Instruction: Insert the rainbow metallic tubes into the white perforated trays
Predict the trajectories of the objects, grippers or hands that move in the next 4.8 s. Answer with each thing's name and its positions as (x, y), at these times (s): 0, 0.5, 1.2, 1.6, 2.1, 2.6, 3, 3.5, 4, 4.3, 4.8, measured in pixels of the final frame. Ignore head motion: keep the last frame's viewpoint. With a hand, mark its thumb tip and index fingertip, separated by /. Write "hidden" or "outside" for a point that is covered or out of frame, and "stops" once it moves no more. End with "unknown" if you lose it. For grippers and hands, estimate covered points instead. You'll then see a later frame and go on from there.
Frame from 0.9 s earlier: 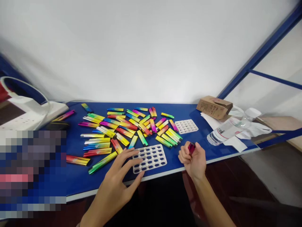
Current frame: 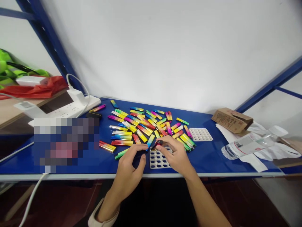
red and gold metallic tube: (161, 131) (161, 131) (166, 131) (179, 139) (180, 142) (183, 146) (182, 144) (167, 141) (159, 144) stops
left hand: (145, 155)/(148, 149) (145, 156)/(149, 154) (157, 168)/(162, 168) (157, 167)/(160, 166) stops
right hand: (158, 148)/(157, 142) (158, 147)/(157, 141) (166, 133)/(167, 131) (187, 135)/(182, 129) (181, 137)/(175, 135) (183, 138)/(181, 150) (185, 136)/(178, 146) (167, 144)/(166, 139) (160, 147)/(159, 141) (171, 133)/(171, 134) (174, 131)/(176, 129)

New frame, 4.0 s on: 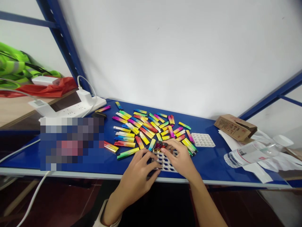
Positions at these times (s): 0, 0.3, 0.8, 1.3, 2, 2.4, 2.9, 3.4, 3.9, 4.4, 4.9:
magenta and gold metallic tube: (171, 132) (171, 132) (176, 133) (186, 143) (185, 149) (183, 148) (171, 146) (169, 148) stops
green and gold metallic tube: hidden hidden hidden hidden hidden hidden hidden (183, 148) (180, 150) (190, 144) (192, 149)
right hand: (162, 150)/(161, 144) (174, 137)/(174, 138) (176, 135)/(178, 133) (189, 137)/(184, 134) (186, 142)/(183, 153) (185, 140)/(178, 147) (172, 148)/(170, 144) (176, 146)/(173, 138) (183, 155)/(186, 154) (192, 147)/(193, 141) (196, 146)/(191, 142)

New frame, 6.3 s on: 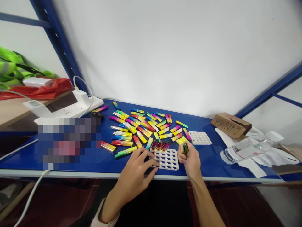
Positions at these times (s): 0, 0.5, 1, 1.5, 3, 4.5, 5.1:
green and gold metallic tube: (185, 150) (188, 143) (174, 146) (171, 147) stops
green and gold metallic tube: hidden hidden hidden (182, 145) (188, 149) (189, 145) (179, 147)
right hand: (187, 141)/(182, 153) (185, 142)/(183, 143) (174, 146)/(172, 141) (184, 144)/(183, 144) (191, 142)/(184, 140) (187, 143)/(184, 144) (177, 147)/(175, 141)

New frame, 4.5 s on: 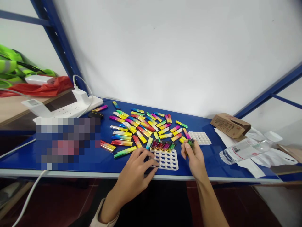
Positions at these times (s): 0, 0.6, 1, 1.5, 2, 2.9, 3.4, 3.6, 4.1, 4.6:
green and gold metallic tube: (189, 145) (179, 147) stops
gold rainbow metallic tube: hidden hidden hidden (185, 142) (185, 144) (194, 149) (197, 153) (191, 155) (190, 157) (186, 154)
right hand: (186, 143)/(184, 144) (177, 147)/(175, 141) (176, 148)/(174, 140) (176, 151)/(175, 141) (187, 149)/(188, 146) (196, 145)/(195, 141) (201, 148)/(189, 154) (194, 148)/(187, 161) (190, 149)/(187, 160) (188, 149)/(181, 152)

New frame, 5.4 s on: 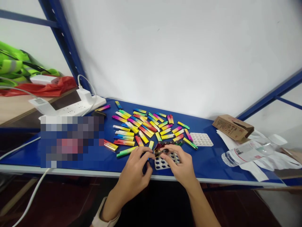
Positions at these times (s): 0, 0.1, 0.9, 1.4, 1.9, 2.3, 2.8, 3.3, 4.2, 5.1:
green and gold metallic tube: (190, 143) (190, 143) (190, 143) (190, 143) (195, 147) (200, 149) (199, 151) (200, 153) (192, 154) (167, 150)
right hand: (164, 155)/(165, 148) (164, 154)/(165, 149) (171, 153)/(169, 142) (192, 148)/(192, 146) (203, 144)/(200, 144) (204, 143)/(197, 144) (205, 144)/(194, 142) (201, 147)/(198, 158) (192, 149)/(189, 150) (171, 154)/(169, 145)

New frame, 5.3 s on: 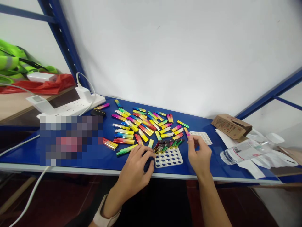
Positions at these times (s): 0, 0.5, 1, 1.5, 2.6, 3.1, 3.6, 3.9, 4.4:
magenta and gold metallic tube: (187, 133) (187, 137) (192, 148) (197, 151) (191, 153) (195, 156) (192, 151) (184, 149) (172, 149)
right hand: (190, 138)/(188, 139) (187, 142)/(186, 140) (198, 149)/(196, 143) (196, 150)/(193, 148) (192, 146)/(183, 152) (195, 149)/(193, 160) (194, 147)/(188, 150) (183, 152)/(182, 149) (176, 152)/(173, 146)

